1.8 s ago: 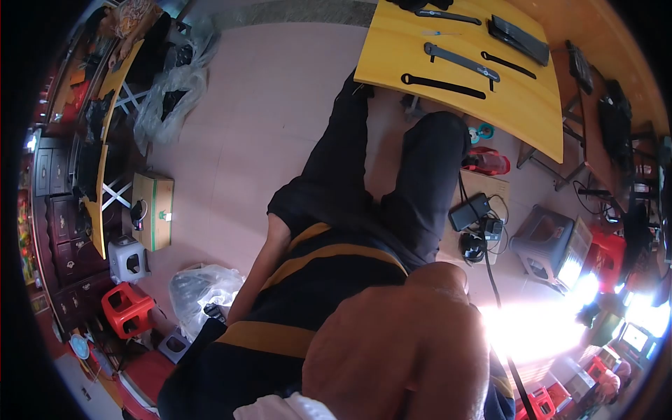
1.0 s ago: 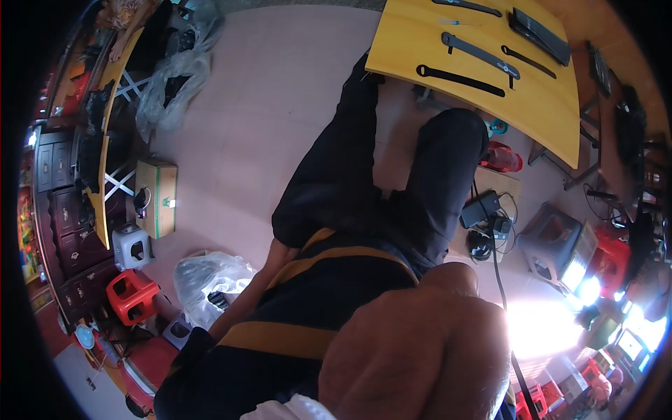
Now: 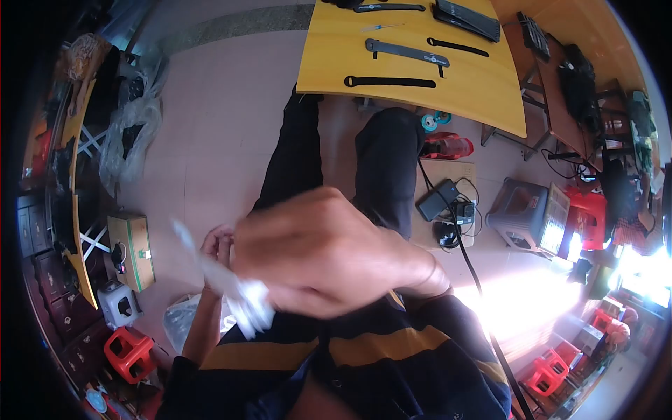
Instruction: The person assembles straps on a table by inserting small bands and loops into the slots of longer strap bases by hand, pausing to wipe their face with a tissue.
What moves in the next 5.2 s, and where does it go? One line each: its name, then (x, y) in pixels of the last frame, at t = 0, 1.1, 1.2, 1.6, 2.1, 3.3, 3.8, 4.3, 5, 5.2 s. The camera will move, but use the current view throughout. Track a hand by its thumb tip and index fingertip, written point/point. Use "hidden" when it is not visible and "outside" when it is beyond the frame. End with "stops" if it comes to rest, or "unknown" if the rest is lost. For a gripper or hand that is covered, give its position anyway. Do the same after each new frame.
white tissue: (237, 294) outside hidden hidden hidden hidden hidden hidden hidden hidden
left hand: (224, 239)/(226, 229) (222, 398)/(233, 370) unknown
right hand: (250, 291)/(260, 274) (378, 412)/(328, 383) outside unknown

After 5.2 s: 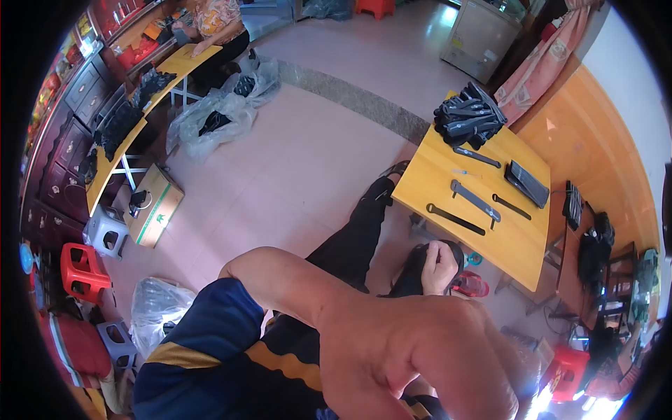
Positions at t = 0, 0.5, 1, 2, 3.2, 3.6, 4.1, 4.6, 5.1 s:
left hand: outside outside outside (414, 261)/(436, 264) (482, 281)/(479, 279) (454, 283)/(453, 282) (461, 286)/(460, 288) (478, 220)/(481, 216) (427, 219)/(436, 204)
right hand: (437, 241)/(434, 243) (440, 242)/(437, 243) (439, 244)/(435, 245) (435, 244)/(434, 244) (406, 242)/(409, 231) (404, 251)/(405, 238) (414, 250)/(417, 238) (473, 242)/(473, 241) (469, 228)/(479, 218)

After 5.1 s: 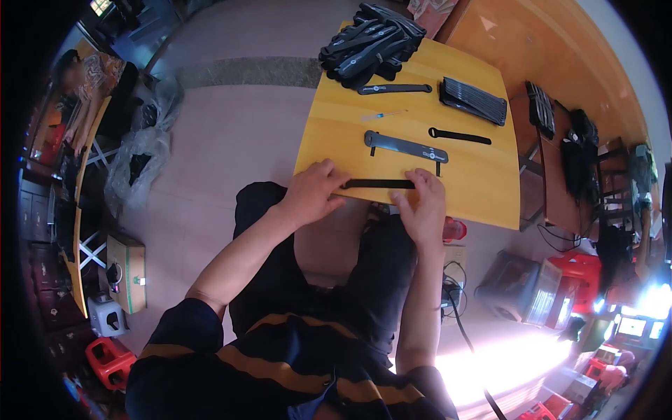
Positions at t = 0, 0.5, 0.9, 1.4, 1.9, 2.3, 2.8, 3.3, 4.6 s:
black and grey strap with loop end: (373, 184) (387, 176) (412, 143) (406, 156) stops
left hand: (341, 200)/(347, 177) (353, 164)/(350, 161) (366, 134)/(365, 139) (365, 139)/(361, 146) stops
right hand: (400, 194)/(411, 176) (413, 192)/(415, 184) (445, 143)/(442, 144) (447, 153)/(444, 156) (446, 155)/(443, 158) stops

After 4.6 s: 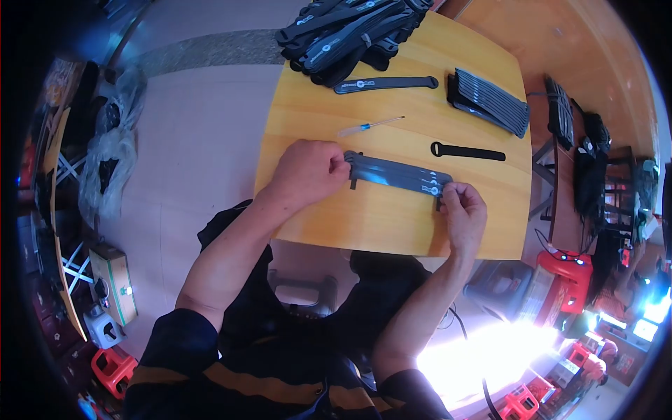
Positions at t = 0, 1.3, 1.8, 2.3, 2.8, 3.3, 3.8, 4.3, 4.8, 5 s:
left hand: (342, 169)/(332, 172) (341, 168)/(332, 171) (340, 166)/(333, 170) (342, 167)/(333, 171) (341, 167)/(333, 169) (342, 168)/(333, 170) (377, 230)/(384, 206) (380, 246)/(395, 203) (376, 236)/(390, 191) (377, 234)/(390, 190)

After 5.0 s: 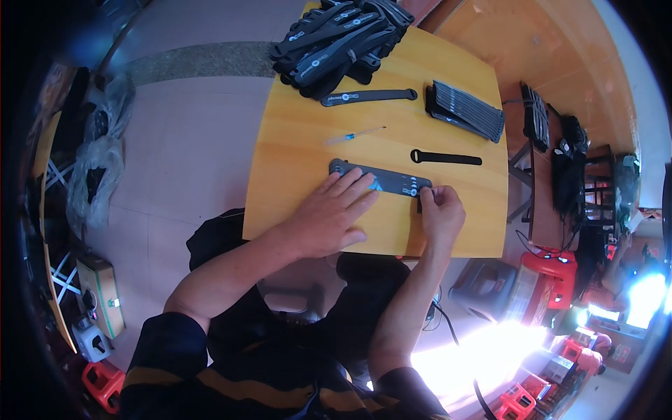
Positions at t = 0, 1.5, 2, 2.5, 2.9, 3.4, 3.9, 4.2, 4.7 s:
left hand: (363, 235)/(374, 194) (334, 184)/(338, 169) (353, 248)/(370, 195) (348, 240)/(354, 182) (346, 239)/(351, 182) (321, 230)/(328, 174) (326, 234)/(327, 176) (324, 228)/(328, 175) (322, 222)/(328, 174)
right hand: (426, 188)/(430, 195) (392, 181)/(397, 179) (381, 196)/(390, 180) (386, 222)/(425, 192) unknown

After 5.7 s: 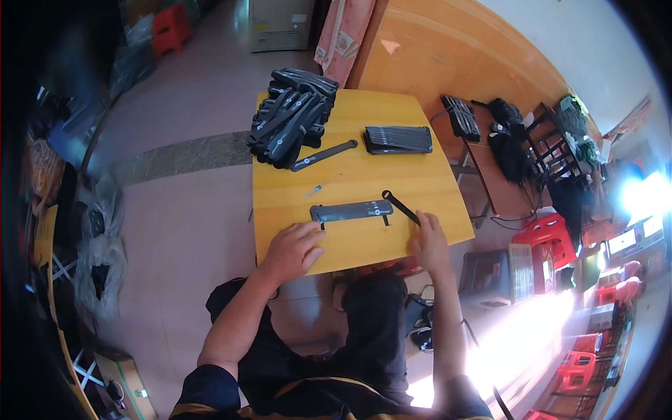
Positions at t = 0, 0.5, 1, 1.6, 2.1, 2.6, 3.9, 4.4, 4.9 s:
black and grey strap with loop end: (405, 210) (397, 189) (407, 195) (350, 235) (359, 237) (350, 227) (351, 216) stops
left hand: (320, 251)/(321, 235) (322, 251)/(324, 237) (323, 251)/(325, 237) (324, 233)/(327, 238) (326, 242)/(325, 241) (310, 227)/(309, 231) (311, 217)/(306, 222) stops
right hand: (418, 237)/(417, 216) (399, 194)/(401, 191) (407, 200)/(411, 197) (363, 239)/(355, 230) (340, 239)/(342, 233) (371, 228)/(372, 225) (389, 207)/(390, 205) stops

